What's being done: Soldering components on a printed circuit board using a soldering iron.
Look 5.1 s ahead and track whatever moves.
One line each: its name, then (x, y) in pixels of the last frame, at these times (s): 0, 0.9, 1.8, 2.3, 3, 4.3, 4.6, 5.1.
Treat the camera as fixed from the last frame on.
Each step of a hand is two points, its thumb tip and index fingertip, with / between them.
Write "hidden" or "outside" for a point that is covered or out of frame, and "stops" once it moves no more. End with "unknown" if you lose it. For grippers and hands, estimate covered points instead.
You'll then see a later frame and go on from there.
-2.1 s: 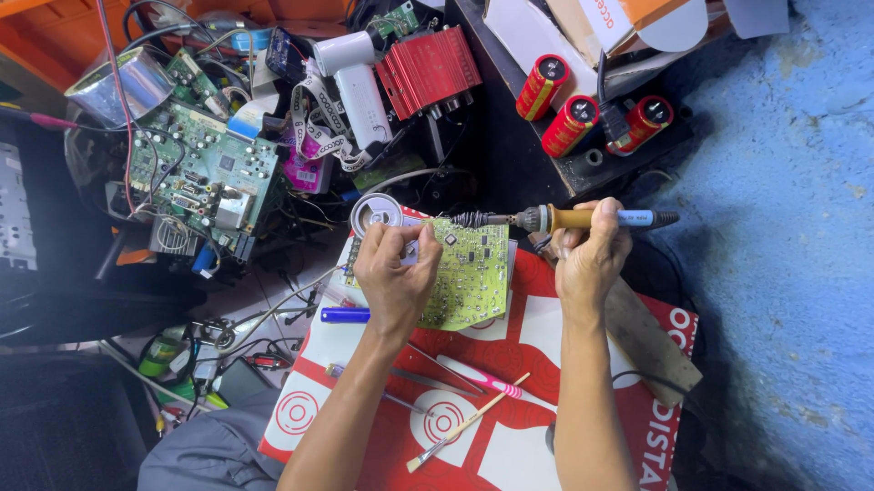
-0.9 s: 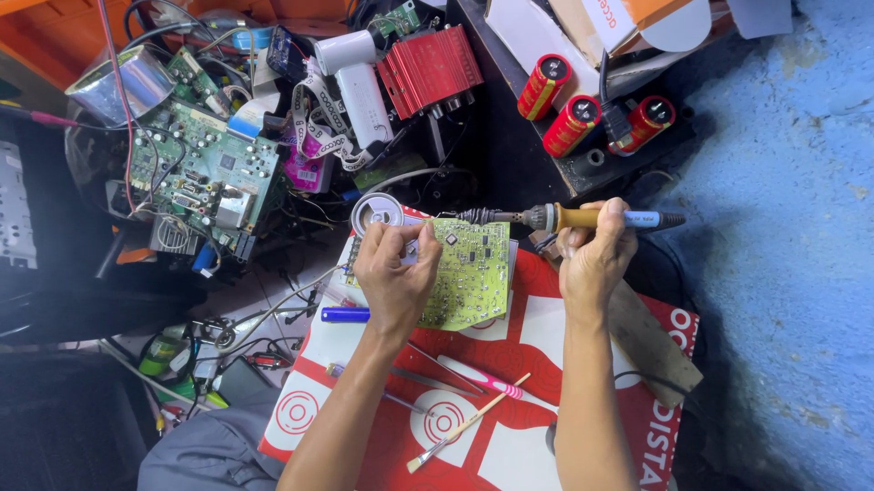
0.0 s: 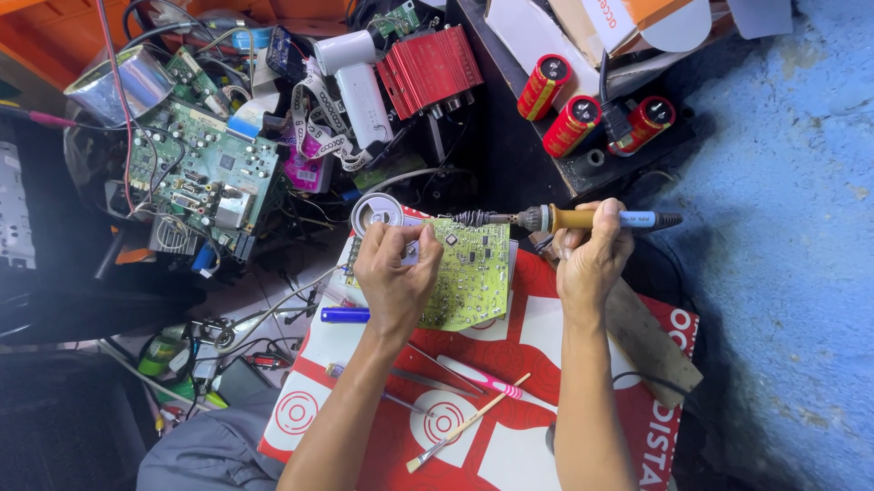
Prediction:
right hand: (611, 200)/(577, 207) (611, 200)/(576, 208) (615, 200)/(581, 206) (620, 203)/(586, 207) (616, 211)/(593, 206) (608, 221)/(591, 214) stops

